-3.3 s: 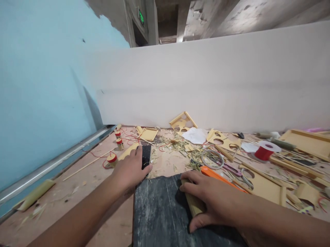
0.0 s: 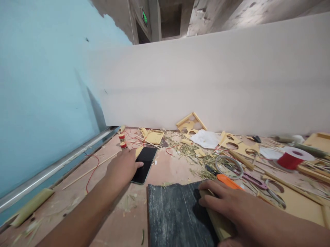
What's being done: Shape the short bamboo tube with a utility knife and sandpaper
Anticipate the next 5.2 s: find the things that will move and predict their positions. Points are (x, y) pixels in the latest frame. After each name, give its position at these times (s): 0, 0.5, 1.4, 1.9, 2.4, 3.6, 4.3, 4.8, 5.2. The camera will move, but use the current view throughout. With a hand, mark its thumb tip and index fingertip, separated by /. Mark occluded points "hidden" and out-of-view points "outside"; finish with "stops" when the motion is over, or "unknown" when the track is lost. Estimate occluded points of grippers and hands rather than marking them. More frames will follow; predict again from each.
short bamboo tube: (217, 218) (220, 220) (205, 181) (208, 227) (210, 177) (215, 192) (202, 201) (201, 216) (202, 193)
dark sandpaper sheet: (181, 218) (190, 216) (198, 208) (190, 204) (198, 206) hidden (193, 209) (189, 203) (192, 202)
left hand: (141, 158)/(138, 156) outside/(187, 190) (194, 244)/(184, 178) stops
right hand: outside/(202, 213) outside/(196, 199) (203, 209)/(192, 187) (204, 220)/(195, 205) (201, 201)/(196, 194) (202, 210)/(193, 198) (195, 228)/(179, 195) (197, 220)/(189, 185) (198, 217)/(190, 184)

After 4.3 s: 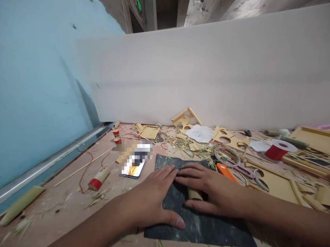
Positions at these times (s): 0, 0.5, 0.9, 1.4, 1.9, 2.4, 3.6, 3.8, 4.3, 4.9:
short bamboo tube: (194, 192) (192, 205) (194, 185) (193, 209) (198, 163) (194, 224) (205, 169) (211, 177) (207, 198) (203, 206)
dark sandpaper sheet: (187, 200) (183, 196) (187, 195) (185, 196) (190, 194) (186, 192) (189, 193) (184, 200) (189, 201) (189, 200)
left hand: (186, 231)/(177, 170) (183, 228)/(176, 169) (184, 224)/(176, 169) (183, 223)/(176, 169) (184, 225)/(175, 168) (182, 224)/(175, 169) (179, 222)/(175, 168) (171, 228)/(175, 171) outside/(191, 183) (200, 245)/(192, 182)
right hand: (187, 216)/(172, 187) (189, 210)/(182, 178) (190, 207)/(183, 177) (190, 208)/(183, 179) (189, 192)/(186, 171) (187, 234)/(179, 193) (204, 184)/(192, 159) (214, 197)/(204, 165) (211, 227)/(197, 185) (210, 214)/(197, 189)

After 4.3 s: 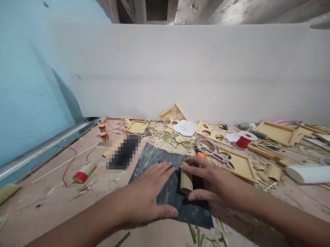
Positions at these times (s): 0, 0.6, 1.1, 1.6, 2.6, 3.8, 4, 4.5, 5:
short bamboo tube: (186, 179) (183, 186) (190, 163) (187, 178) (190, 163) (189, 168) (192, 187) (196, 190) (198, 183)
left hand: (178, 217)/(174, 169) (178, 215)/(175, 169) (177, 214)/(172, 164) stops
right hand: (188, 199)/(179, 171) (187, 191)/(179, 173) (186, 178)/(179, 167) (186, 193)/(177, 180) (185, 181)/(178, 168) (186, 187)/(176, 173) (189, 196)/(175, 183) (191, 196)/(178, 175) (210, 212)/(187, 166)

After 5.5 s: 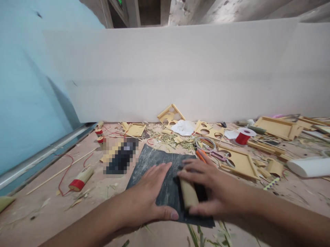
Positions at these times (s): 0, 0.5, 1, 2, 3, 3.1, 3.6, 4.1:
short bamboo tube: (189, 193) (184, 183) (184, 171) (186, 169) (186, 171) (182, 188) (188, 165) (183, 175)
left hand: (178, 218)/(170, 165) (179, 219)/(170, 165) (172, 220)/(172, 167) (175, 222)/(173, 166) (176, 220)/(172, 165) (176, 221)/(172, 165) (176, 221)/(171, 164) (176, 217)/(169, 163)
right hand: (190, 206)/(178, 170) (186, 200)/(178, 165) (184, 201)/(174, 170) (184, 186)/(179, 162) (187, 186)/(185, 163) (185, 199)/(178, 170) (184, 189)/(177, 165) (183, 194)/(175, 168)

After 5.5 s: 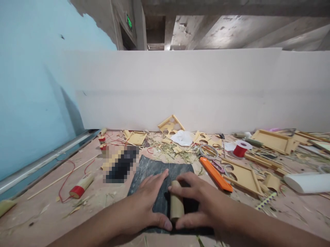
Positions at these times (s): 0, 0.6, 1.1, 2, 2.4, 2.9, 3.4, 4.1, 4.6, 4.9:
short bamboo tube: (176, 201) (177, 202) (177, 198) (176, 202) (180, 190) (178, 201) (188, 169) (186, 183) (190, 194) (189, 207)
left hand: (172, 227)/(167, 171) (169, 230)/(165, 171) (172, 232)/(165, 171) (172, 229)/(165, 171) (174, 232)/(165, 171) (175, 233)/(167, 171) (175, 235)/(168, 171) (176, 222)/(175, 180) stops
right hand: (180, 212)/(171, 179) (180, 213)/(171, 181) (181, 208)/(172, 180) (181, 211)/(171, 180) (181, 211)/(173, 181) (181, 209)/(172, 179) (184, 184)/(180, 166) (187, 202)/(178, 176) (192, 206)/(186, 187) (191, 216)/(182, 191)

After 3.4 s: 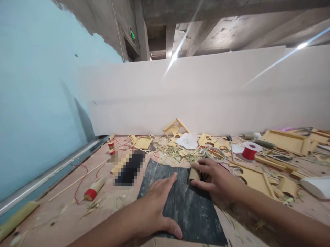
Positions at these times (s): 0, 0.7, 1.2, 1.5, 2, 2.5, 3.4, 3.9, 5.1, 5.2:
short bamboo tube: (194, 174) (192, 188) (197, 199) (196, 212) (198, 191) (198, 191) (195, 210) (197, 183) (213, 186) (209, 186)
left hand: (184, 241)/(174, 176) (184, 228)/(181, 185) (185, 228)/(182, 186) (186, 230)/(183, 186) (187, 228)/(183, 186) stops
right hand: (190, 189)/(186, 171) (194, 208)/(184, 180) (199, 212)/(193, 192) (199, 222)/(189, 196) (197, 209)/(190, 186) (198, 209)/(189, 185) (196, 217)/(188, 194) (196, 202)/(191, 185) (215, 168)/(202, 178) (211, 178)/(202, 180)

